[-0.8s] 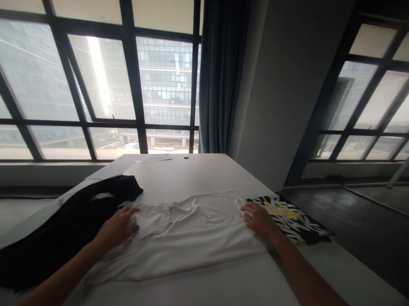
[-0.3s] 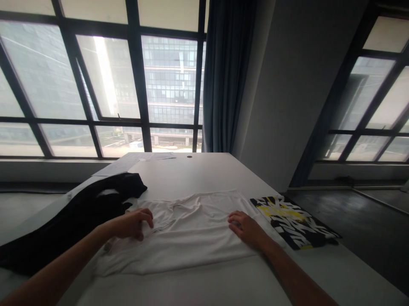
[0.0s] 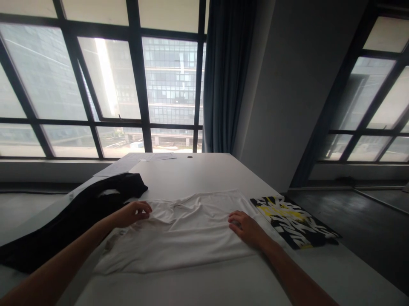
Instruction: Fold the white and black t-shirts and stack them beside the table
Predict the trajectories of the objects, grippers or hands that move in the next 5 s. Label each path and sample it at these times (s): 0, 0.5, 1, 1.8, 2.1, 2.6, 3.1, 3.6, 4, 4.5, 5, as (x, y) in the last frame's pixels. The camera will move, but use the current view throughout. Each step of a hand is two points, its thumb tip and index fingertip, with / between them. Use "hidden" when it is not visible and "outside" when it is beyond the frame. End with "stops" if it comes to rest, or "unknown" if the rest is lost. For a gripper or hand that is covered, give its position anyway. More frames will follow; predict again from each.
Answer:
white t-shirt: (189, 232) (187, 234) (187, 236) (189, 237) (190, 238) (190, 237) (190, 229) (192, 229) (203, 220) (199, 227) (199, 228)
left hand: (151, 215)/(149, 217) (124, 219)/(122, 226) (145, 236)/(144, 233) (132, 227)/(130, 234) (133, 251)/(132, 252) (139, 209)/(141, 209) (148, 210)/(150, 206) (152, 247)/(158, 226) (162, 210)/(169, 198) (178, 200)/(172, 193) (181, 224)/(187, 205)
right hand: (231, 224)/(228, 224) (231, 224)/(228, 224) (231, 211)/(227, 209) (243, 203)/(238, 202) (251, 214)/(245, 213) (243, 210)/(239, 204) (252, 211)/(242, 207) (228, 218)/(222, 210) (227, 230)/(229, 213) (213, 229)/(208, 215) (207, 219)/(207, 214)

